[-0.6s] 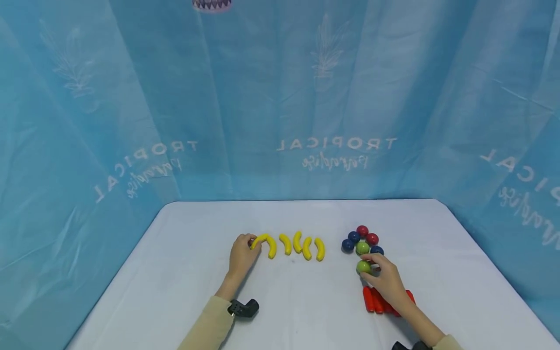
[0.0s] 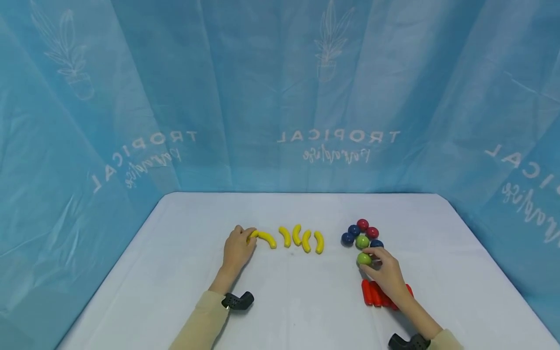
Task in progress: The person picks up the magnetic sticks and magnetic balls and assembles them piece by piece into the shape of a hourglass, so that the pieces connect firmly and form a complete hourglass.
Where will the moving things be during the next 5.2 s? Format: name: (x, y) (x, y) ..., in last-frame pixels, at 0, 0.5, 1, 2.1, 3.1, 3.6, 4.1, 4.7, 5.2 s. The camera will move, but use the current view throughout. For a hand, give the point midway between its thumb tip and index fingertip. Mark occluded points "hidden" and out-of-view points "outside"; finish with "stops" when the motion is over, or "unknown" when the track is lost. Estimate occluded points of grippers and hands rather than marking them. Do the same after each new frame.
yellow curved magnetic stick: (253, 234) (249, 238) (254, 256) (283, 284) (280, 286) (279, 286) (280, 286) (280, 286) (272, 299)
green magnetic ball: (364, 260) (365, 257) (355, 257) (296, 271) (291, 271) (288, 269) (289, 269) (290, 269) (280, 269)
yellow curved magnetic stick: (319, 241) (319, 241) (319, 241) (319, 241) (320, 240) (321, 250) (319, 260) (310, 266) (298, 270)
left hand: (249, 233) (249, 237) (253, 252) (286, 272) (287, 269) (285, 268) (286, 269) (287, 269) (281, 267)
right hand: (356, 258) (356, 257) (346, 256) (293, 269) (313, 240) (320, 251) (318, 262) (308, 266) (300, 274)

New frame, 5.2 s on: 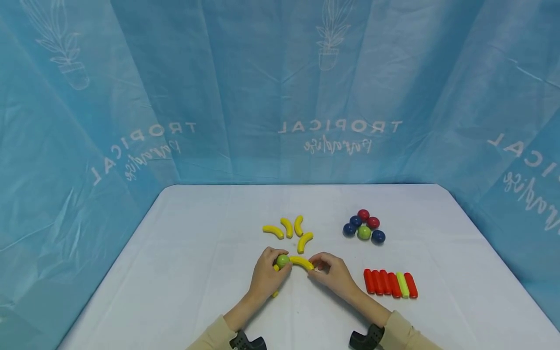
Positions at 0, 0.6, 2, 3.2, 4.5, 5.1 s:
yellow curved magnetic stick: (275, 290) (275, 295) (282, 298) (304, 315) (305, 303) (305, 303)
green magnetic ball: (283, 261) (274, 263) hidden (285, 298) stops
yellow curved magnetic stick: (301, 262) (289, 258) (284, 257) (287, 271) (278, 269) (277, 269)
dark blue magnetic ball: (378, 236) (378, 236) (351, 237) (299, 262) (286, 259) (285, 259)
right hand: (302, 265) (341, 233) (341, 234) (297, 257) (307, 248) (309, 251)

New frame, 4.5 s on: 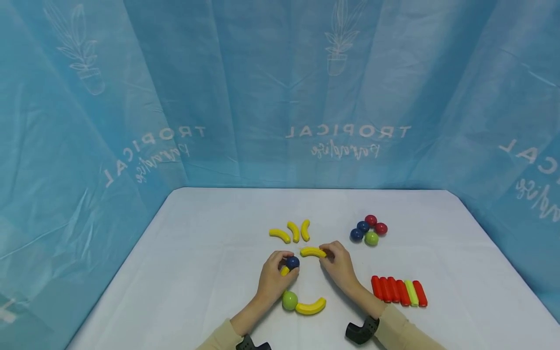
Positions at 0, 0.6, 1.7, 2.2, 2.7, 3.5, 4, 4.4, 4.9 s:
green magnetic ball: (290, 300) (289, 301) (288, 303) (291, 306) (291, 306) (291, 307) (294, 311) stops
yellow curved magnetic stick: (284, 272) (284, 273) (280, 298) (278, 301) stops
yellow curved magnetic stick: (313, 252) (315, 253) (299, 261) (291, 261) (291, 259) (292, 259) stops
dark blue magnetic ball: (292, 262) (292, 263) (282, 267) stops
green magnetic ball: (371, 238) (371, 238) (371, 238) (372, 236) (373, 238) (335, 249) (313, 264) (313, 266) (313, 269)
right hand: (313, 252) (315, 256) (318, 252) (360, 229) (362, 234) (328, 246) (307, 262) (307, 265) (312, 284)

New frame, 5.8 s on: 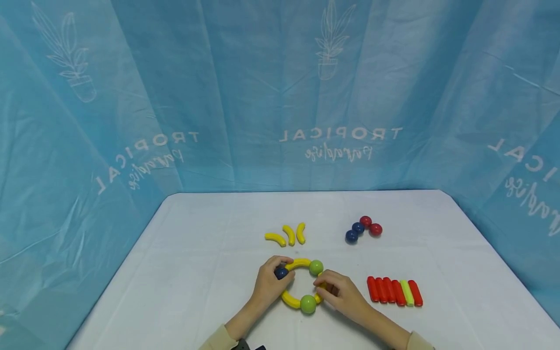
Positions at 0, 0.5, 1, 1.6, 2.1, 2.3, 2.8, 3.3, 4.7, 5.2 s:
yellow curved magnetic stick: (321, 295) (329, 275) stops
green magnetic ball: (308, 304) (318, 293) stops
yellow curved magnetic stick: (290, 300) (300, 291) stops
red straight magnetic stick: (416, 293) (416, 293) (416, 293) (414, 289) (419, 284) (418, 272) (380, 252) (329, 244) (323, 248) (323, 248)
right hand: (307, 287) (317, 275) (358, 266) (408, 284) (412, 280) (410, 269) (372, 246) (323, 242) (315, 250) (359, 256)

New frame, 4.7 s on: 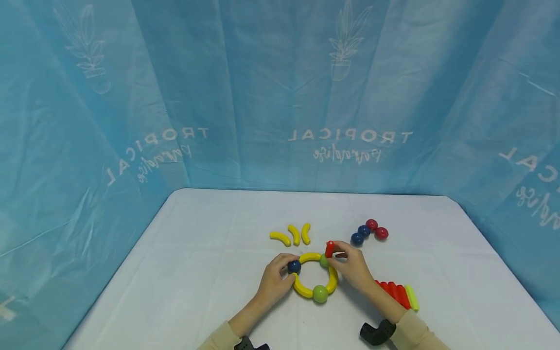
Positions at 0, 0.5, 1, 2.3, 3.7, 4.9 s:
yellow curved magnetic stick: (333, 279) (333, 279) (333, 279) (339, 273) (318, 264) (307, 260)
green magnetic ball: (320, 294) (320, 294) (320, 294) (333, 291) (334, 277) (323, 259)
yellow curved magnetic stick: (302, 289) (302, 289) (302, 289) (313, 293) (330, 298) (311, 296)
yellow curved magnetic stick: (310, 257) (310, 257) (310, 257) (310, 258) (295, 284) (336, 271)
dark blue magnetic ball: (294, 266) (294, 268) (295, 269) (299, 273) (310, 302) (331, 292)
green magnetic ball: (326, 261) (326, 261) (326, 261) (326, 258) (301, 267) (292, 274)
red straight magnetic stick: (329, 249) (328, 249) (328, 249) (328, 246) (299, 256) (294, 267)
lime green straight magnetic stick: (412, 297) (412, 298) (412, 298) (380, 269) (336, 269) (325, 249)
right hand: (320, 251) (365, 259) (404, 287) (369, 268) (327, 271) (338, 238)

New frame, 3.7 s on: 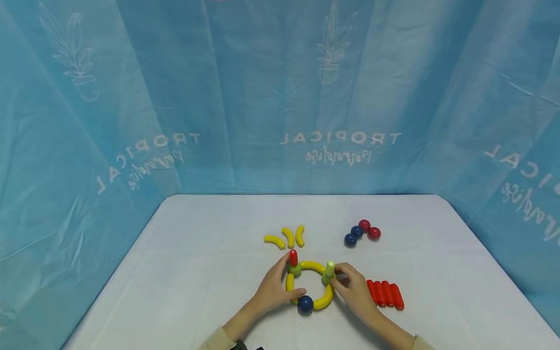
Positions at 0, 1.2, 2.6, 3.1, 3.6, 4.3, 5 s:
yellow curved magnetic stick: (312, 265) (302, 261) stops
green magnetic ball: (328, 278) (317, 260) stops
yellow curved magnetic stick: (325, 299) (306, 297) stops
yellow curved magnetic stick: (290, 286) (330, 272) stops
dark blue magnetic ball: (305, 304) (326, 294) stops
red straight magnetic stick: (293, 259) (289, 270) stops
lime green straight magnetic stick: (330, 269) (319, 250) stops
red straight magnetic stick: (397, 297) hidden (397, 293) (389, 276) (334, 278) (327, 285) (327, 284)
right hand: (322, 272) (332, 239) (389, 284) (379, 269) (324, 274) (315, 287) (338, 243)

